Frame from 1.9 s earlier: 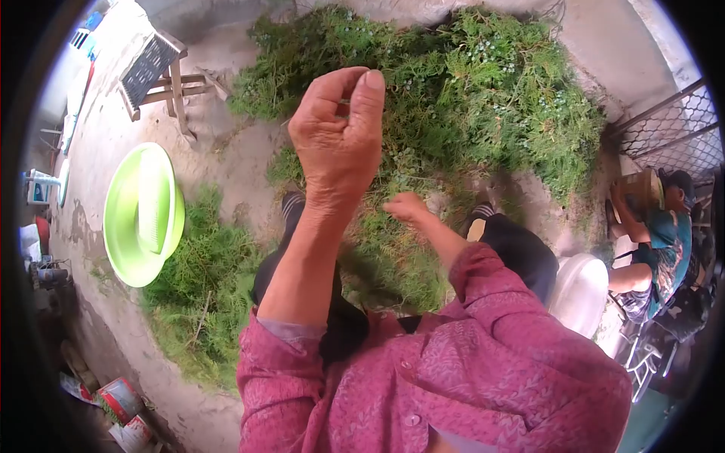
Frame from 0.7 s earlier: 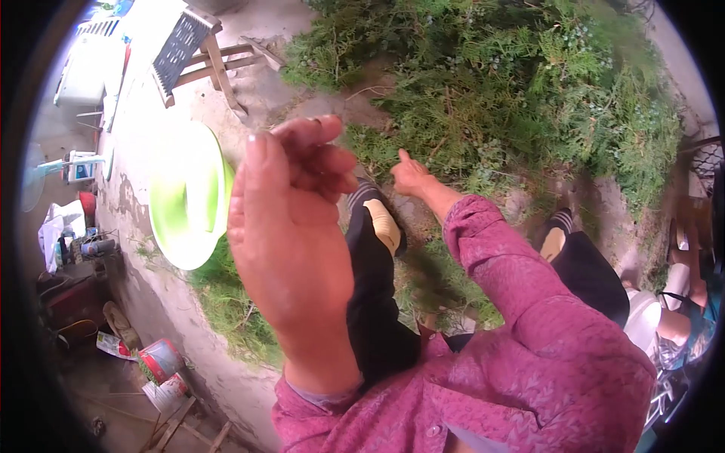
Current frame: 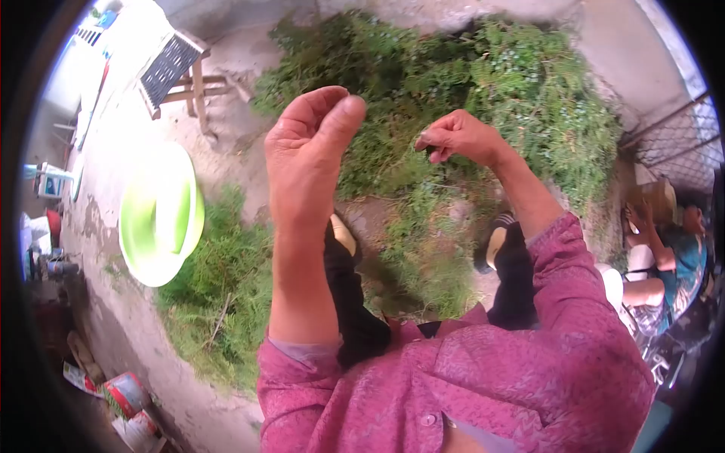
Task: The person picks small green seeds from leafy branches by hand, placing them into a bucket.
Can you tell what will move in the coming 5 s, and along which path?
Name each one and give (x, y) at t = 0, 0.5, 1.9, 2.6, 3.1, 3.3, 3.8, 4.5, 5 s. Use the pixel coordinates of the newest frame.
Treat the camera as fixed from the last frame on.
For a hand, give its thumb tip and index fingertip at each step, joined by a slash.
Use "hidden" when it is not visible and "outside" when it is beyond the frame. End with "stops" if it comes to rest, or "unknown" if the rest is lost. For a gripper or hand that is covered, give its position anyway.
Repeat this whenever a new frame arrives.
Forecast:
small leafy cypress sprig: (399, 162) (619, 195) (597, 175) (505, 145) (532, 148) (524, 156) (592, 177) (633, 215) (536, 143)
handful of green seeds: hidden hidden (532, 167) (574, 178) hidden hidden hidden hidden (545, 195)
left hand: (356, 99)/(348, 91) (524, 167)/(513, 143) (496, 131)/(494, 132) (419, 85)/(416, 92) (443, 95)/(439, 104) (437, 93)/(439, 103) (462, 101)/(486, 126) (500, 148)/(494, 147) (448, 112)/(447, 108)
right hand: (425, 136)/(422, 147) (613, 149)/(582, 147) (529, 174)/(537, 155) (581, 159)/(571, 161) (522, 157)/(510, 157) (511, 172)/(501, 170) (511, 169)/(505, 168) (522, 199)/(516, 201) (537, 184)/(532, 196)

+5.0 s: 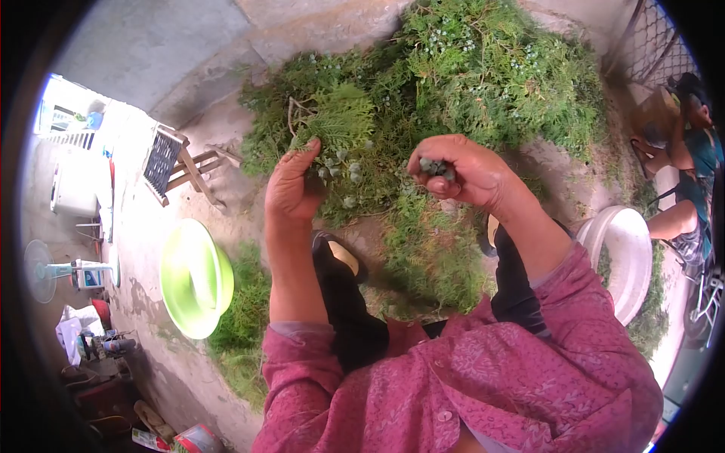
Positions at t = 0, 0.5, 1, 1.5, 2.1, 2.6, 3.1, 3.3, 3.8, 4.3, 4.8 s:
small leafy cypress sprig: (339, 142) (363, 149) (360, 146) (349, 141) (342, 144) (363, 134) (345, 137) (359, 135) (380, 137) (376, 135) (383, 155)
handful of green seeds: (436, 169) (427, 172) (418, 175) (410, 178) (406, 163) (416, 147) (416, 156) (410, 174) (413, 174) (416, 174) (416, 191)
left hand: (314, 141)/(318, 136) (340, 143)/(346, 138) (338, 144)/(340, 140) (327, 136)/(332, 132) (322, 134)/(331, 131) (357, 139)/(360, 132) (318, 131)/(330, 131) (324, 131)/(343, 133) (357, 141)/(367, 134) (348, 132)/(362, 131) (369, 148)/(372, 145)
right hand: (421, 162)/(421, 175) (391, 153)/(392, 153) (391, 156)/(391, 151) (385, 157)/(385, 152) (396, 145)/(391, 143) (385, 154)/(392, 153) (408, 145)/(401, 145) (396, 157)/(388, 153) (385, 153)/(380, 142) (406, 161)/(399, 159) (410, 172)/(410, 175)

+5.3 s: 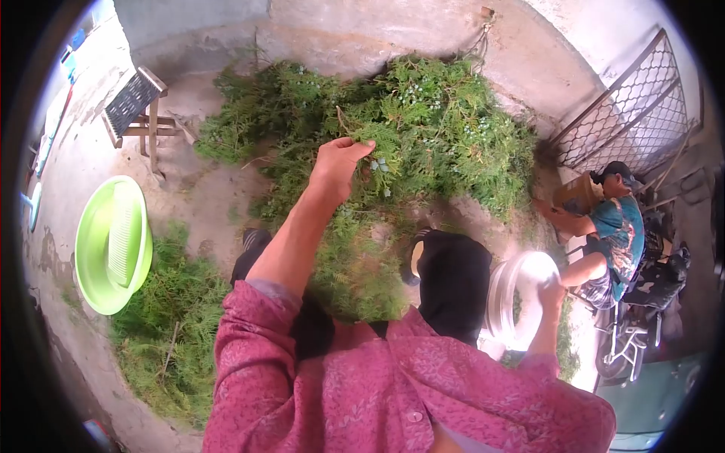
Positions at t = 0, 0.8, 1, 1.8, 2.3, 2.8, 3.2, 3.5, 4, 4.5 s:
small leafy cypress sprig: (377, 153) (369, 149) (368, 151) (358, 140) (357, 139) (378, 157) (253, 217) (185, 257) hidden hidden
handful of green seeds: hidden hidden hidden (398, 196) (382, 199) hidden hidden hidden hidden hidden
left hand: (373, 141)/(366, 143) (373, 148)/(373, 153) (371, 148)/(371, 155) (347, 127)/(349, 133) (350, 131)/(352, 136) (368, 187)/(367, 186) (345, 164)/(344, 152) (317, 173)/(308, 162) (278, 202)/(274, 177) (266, 184)/(263, 174)
right hand: (542, 281)/(553, 271) (371, 176)/(384, 160) (368, 176)/(375, 164) (404, 181)/(397, 187) (378, 181)/(372, 186) (388, 150)/(394, 162) (357, 129)/(355, 134) (201, 232)/(204, 234) (247, 194)/(250, 193) (241, 194)/(246, 190)

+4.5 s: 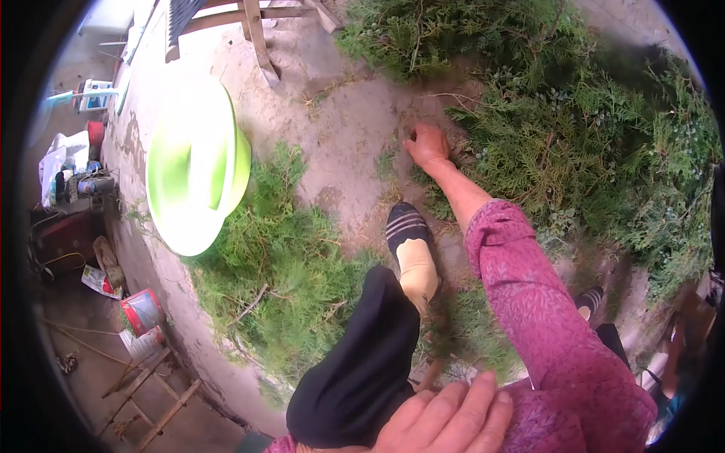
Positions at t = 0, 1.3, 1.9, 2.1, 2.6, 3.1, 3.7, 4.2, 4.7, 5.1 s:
long-stemmed cypress branch: hidden hidden (609, 229) (641, 409) hidden hidden hidden hidden hidden hidden
left hand: (500, 414)/(511, 398) (499, 443)/(524, 428) outside outside/(588, 452) (634, 412)/(628, 402) unknown
right hand: (406, 142)/(417, 135) (490, 99)/(490, 106) (652, 245)/(651, 258) unknown

